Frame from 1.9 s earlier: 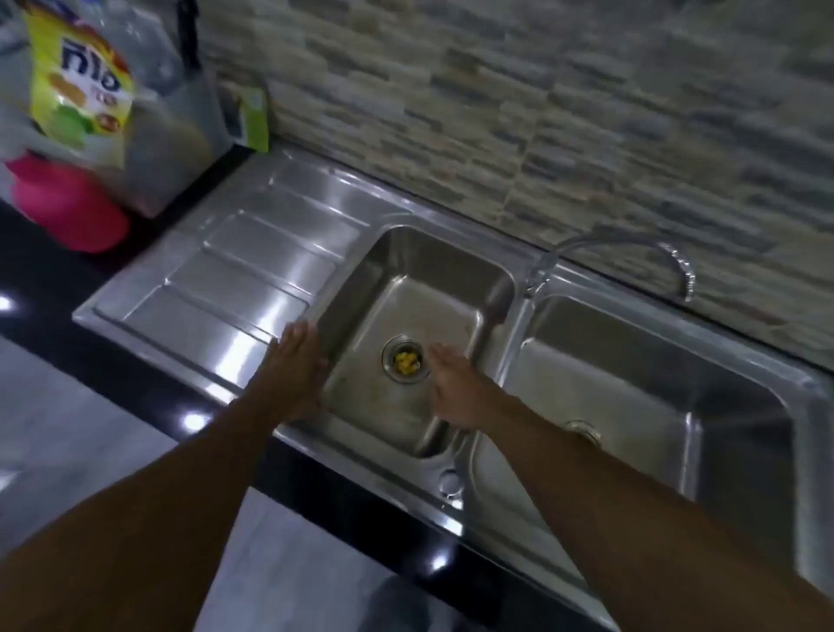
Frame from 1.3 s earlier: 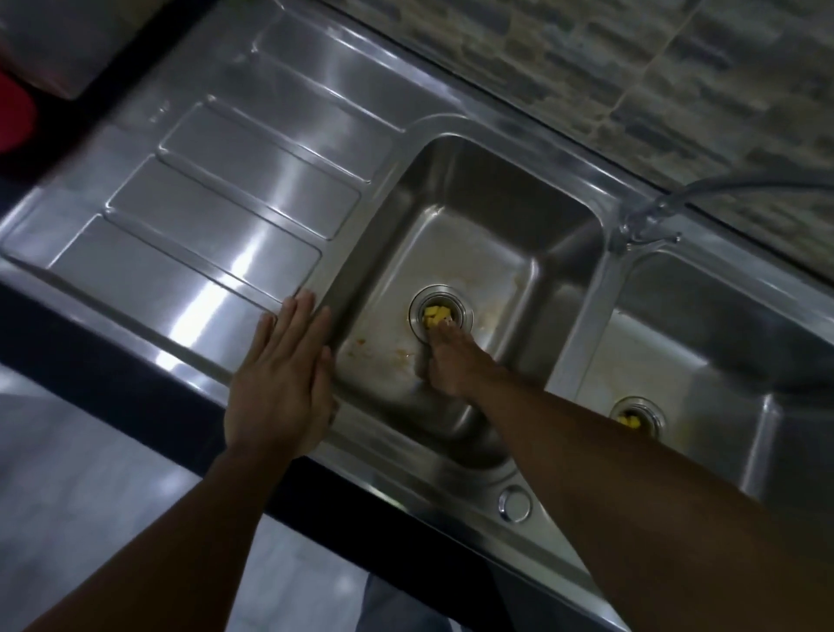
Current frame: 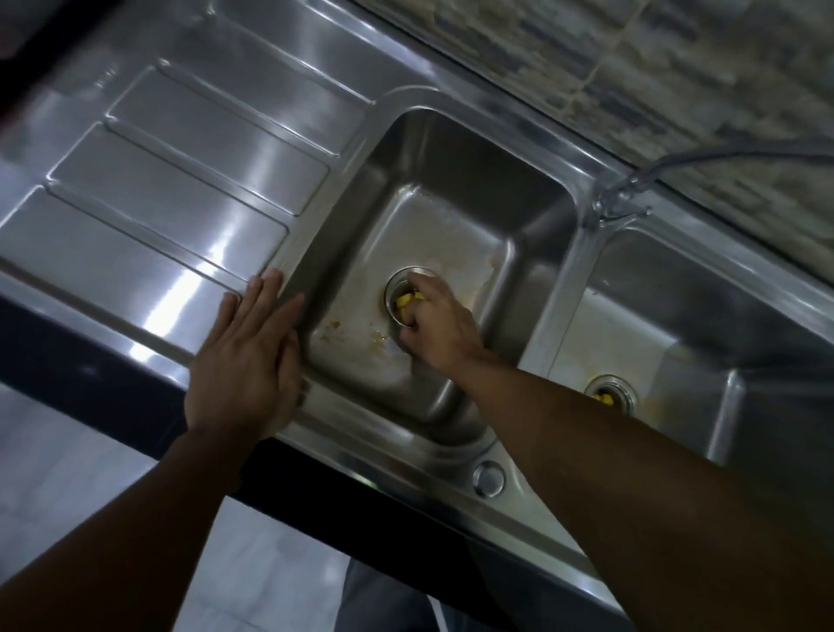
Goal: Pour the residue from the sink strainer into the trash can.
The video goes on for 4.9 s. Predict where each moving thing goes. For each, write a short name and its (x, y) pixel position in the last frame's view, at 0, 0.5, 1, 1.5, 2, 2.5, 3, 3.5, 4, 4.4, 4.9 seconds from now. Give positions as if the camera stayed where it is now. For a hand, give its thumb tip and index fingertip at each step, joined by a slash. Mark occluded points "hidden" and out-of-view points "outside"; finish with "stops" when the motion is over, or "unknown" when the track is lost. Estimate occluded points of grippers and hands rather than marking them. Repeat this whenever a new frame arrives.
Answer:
round metal sink strainer cup: (409, 298) (526, 313) (603, 402) (568, 410) stops
round metal sink strainer cup: (607, 397) (607, 397) (607, 397) (607, 397) (607, 397) (608, 404) (613, 404) (653, 441) (643, 456) (645, 453) (653, 458)
left hand: (294, 331)/(301, 290) (426, 381)/(410, 323) (582, 377)/(573, 326) (579, 372)/(573, 323) (576, 370)/(574, 321) (579, 370)/(574, 322) (576, 368)/(574, 321) (577, 371)/(575, 322) (579, 372)/(572, 322) (572, 372)/(572, 323) (604, 404)/(592, 337)
right hand: (404, 333)/(408, 322) (521, 352)/(537, 280) (595, 427)/(611, 376) (564, 433)/(584, 389) (623, 425)/(620, 405) (615, 439)/(605, 421) (617, 431)/(622, 428) (640, 455)/(671, 421) (637, 480)/(667, 436) (630, 470)/(671, 433) (732, 508)/(767, 472)

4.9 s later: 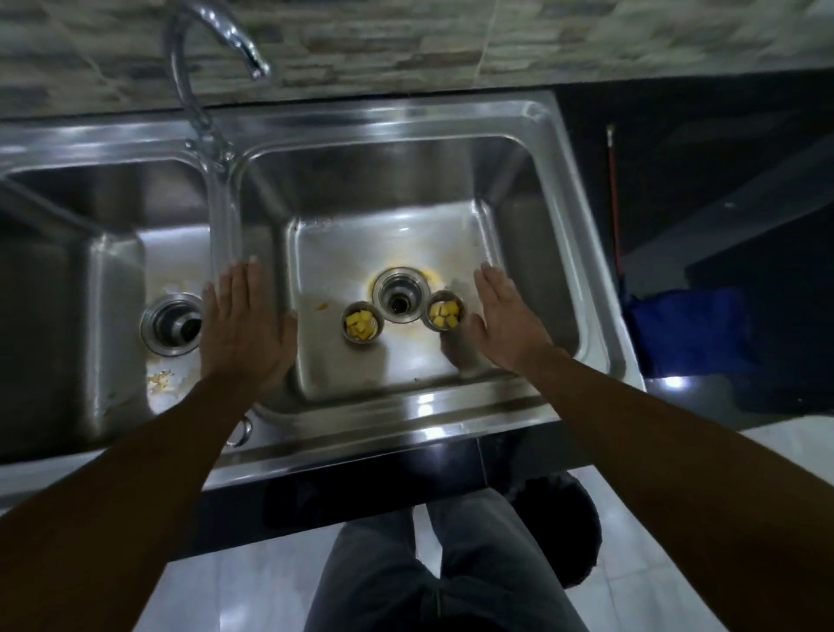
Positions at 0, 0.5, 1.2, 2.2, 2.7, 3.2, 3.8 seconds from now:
round metal sink strainer cup: (361, 323) (361, 323) (361, 323) (361, 323) (368, 325) (402, 320) (706, 490)
thin red paintbrush: (614, 205) (614, 205) (601, 166) (459, 340) (454, 334) (515, 367) outside
left hand: (291, 308)/(251, 265) (467, 391)/(436, 357) (471, 386)/(436, 349) (373, 347)/(338, 304) (383, 347)/(362, 303) (424, 348)/(398, 298) (759, 562)/(735, 472)
right hand: (473, 311)/(484, 266) (595, 233)/(602, 193) (613, 204)/(610, 178) (459, 338)/(447, 325) (457, 345)/(448, 323) (506, 355)/(500, 349) outside

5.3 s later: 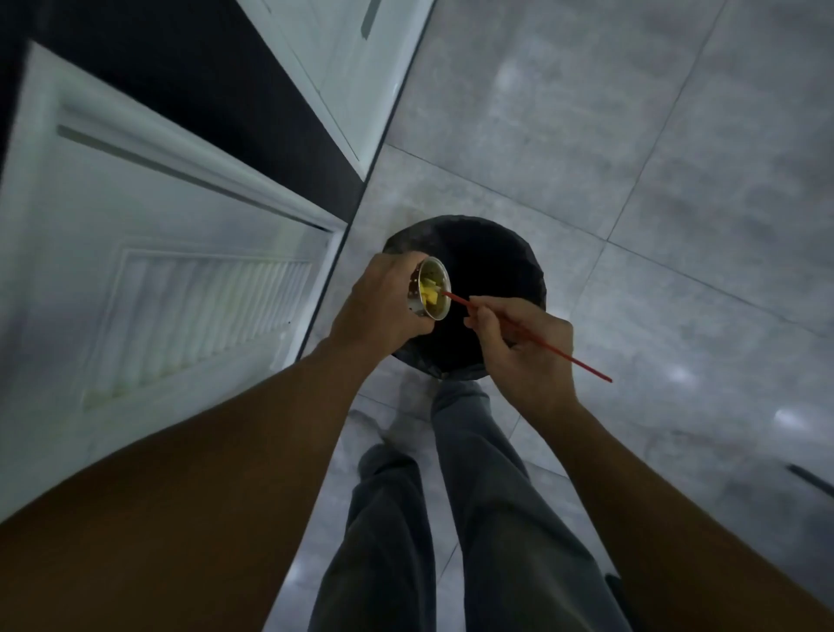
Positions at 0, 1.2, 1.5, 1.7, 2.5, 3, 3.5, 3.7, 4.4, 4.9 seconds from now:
round metal sink strainer cup: (429, 288) (445, 300) (446, 304) (444, 307) (438, 309) (436, 316) (445, 318) (446, 317) (441, 321) (369, 303)
thin red paintbrush: (521, 331) (541, 352) (532, 351) (534, 346) (526, 349) (533, 356) (540, 352) (524, 347) (551, 347) (606, 351)
left hand: (435, 325)/(422, 256) (446, 333)/(441, 270) (447, 334)/(444, 273) (445, 336)/(439, 275) (443, 339)/(434, 281) (443, 347)/(430, 289) (453, 349)/(440, 294) (454, 348)/(442, 297) (447, 352)/(432, 294) (434, 360)/(333, 221)
right hand: (486, 307)/(475, 296) (505, 330)/(496, 318) (492, 332)/(482, 321) (496, 329)/(488, 319) (484, 336)/(476, 322) (493, 339)/(485, 327) (503, 336)/(494, 322) (492, 336)/(485, 324) (520, 333)/(510, 325) (560, 293)/(528, 255)

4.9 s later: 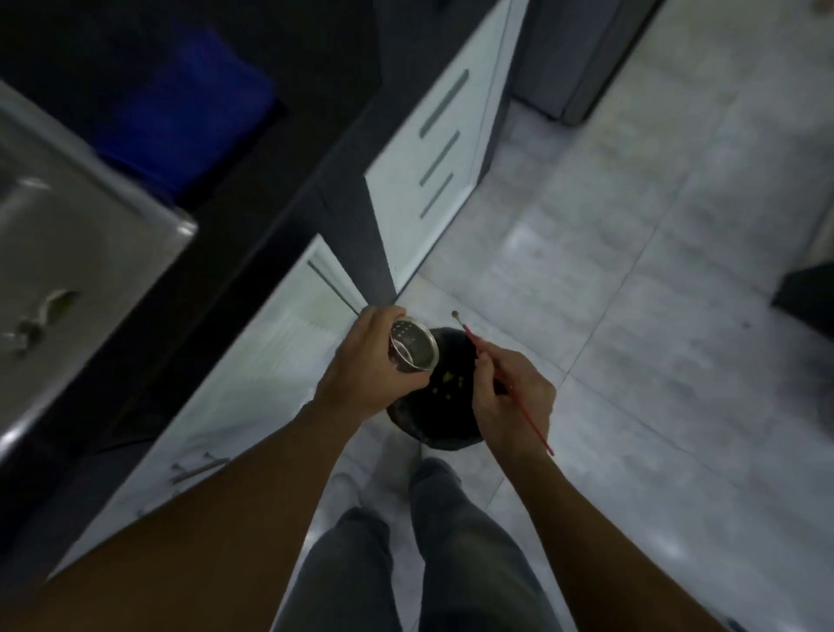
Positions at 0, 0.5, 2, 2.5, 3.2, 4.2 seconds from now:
round metal sink strainer cup: (412, 345) outside outside outside outside hidden
round metal sink strainer cup: hidden hidden outside outside outside (455, 325)
thin red paintbrush: (503, 382) (130, 298) (10, 317) (22, 316) (6, 286) (550, 388)
left hand: (433, 375)/(405, 311) outside (23, 433)/outside (83, 335)/(22, 302) (28, 336)/outside (459, 363)/(447, 302)
right hand: (487, 354)/(478, 339) (95, 282)/(64, 241) outside outside/(4, 296) outside (534, 357)/(526, 342)

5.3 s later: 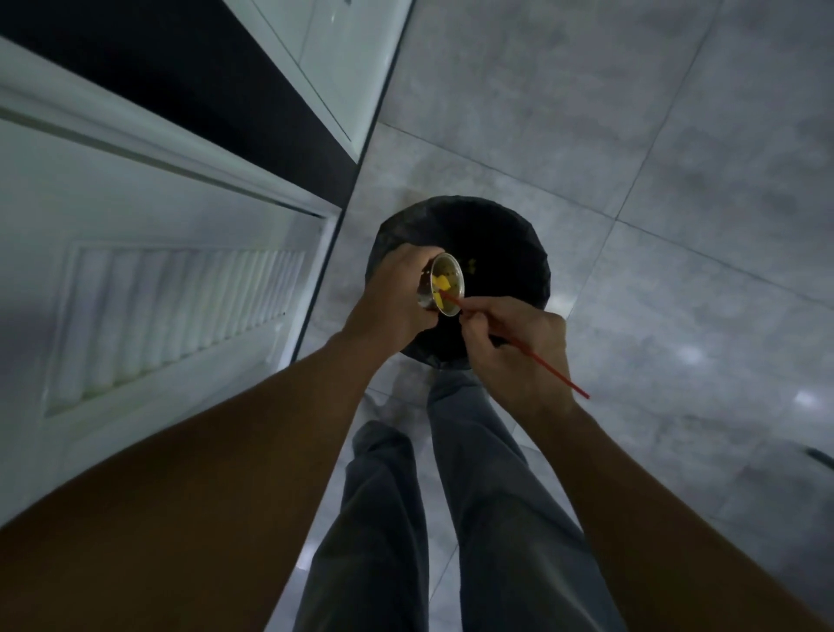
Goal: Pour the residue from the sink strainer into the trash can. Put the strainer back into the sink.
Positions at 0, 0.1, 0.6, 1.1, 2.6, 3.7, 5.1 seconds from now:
round metal sink strainer cup: (442, 284) (444, 284) (443, 288) (446, 294) (441, 311) hidden outside
thin red paintbrush: (512, 340) (513, 343) (510, 334) (519, 343) (523, 360) hidden hidden
left hand: (440, 315)/(437, 254) (441, 314)/(437, 253) (432, 315)/(438, 253) (435, 323)/(438, 258) (437, 341)/(433, 284) unknown
right hand: (482, 304)/(465, 299) (485, 306)/(467, 304) (484, 305)/(467, 297) (483, 317)/(469, 306) (486, 338)/(470, 325) unknown

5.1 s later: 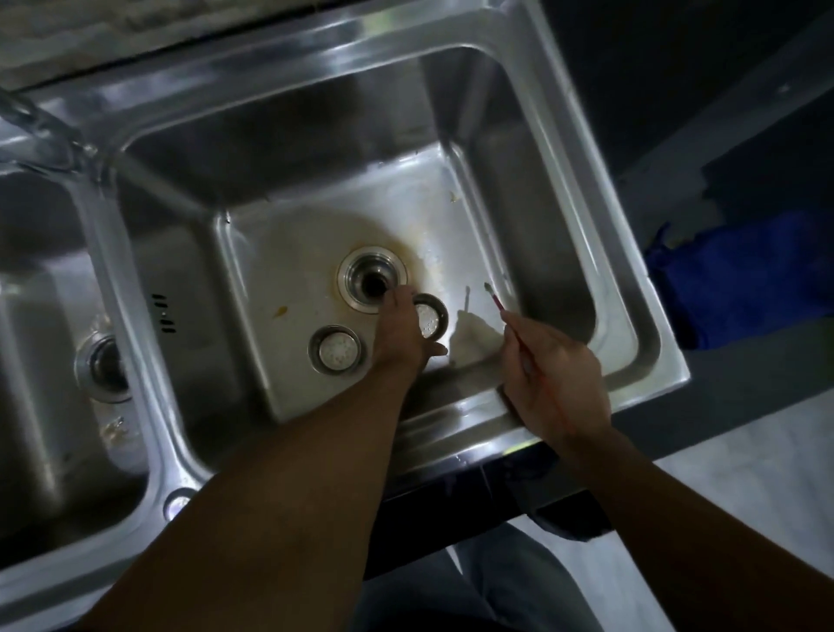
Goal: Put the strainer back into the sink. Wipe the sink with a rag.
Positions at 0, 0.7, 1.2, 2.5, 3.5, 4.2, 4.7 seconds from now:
thin red paintbrush: (524, 352) (522, 349) (649, 162) (607, 111) (607, 111) (607, 111) hidden
blue rag: (745, 280) (745, 280) (745, 280) (745, 280) (657, 258) (112, 421) (143, 335)
left hand: (450, 355)/(415, 297) (408, 345)/(393, 321) (502, 375)/(474, 362) (495, 381)/(473, 350) (463, 394)/(437, 351) (21, 585)/(23, 527) (24, 565)/(46, 506)
right hand: (515, 331)/(501, 317) (515, 326)/(503, 305) (661, 149)/(642, 114) (721, 272)/(740, 196) (665, 296)/(688, 219) (131, 458)/(99, 386) (97, 390)/(87, 377)

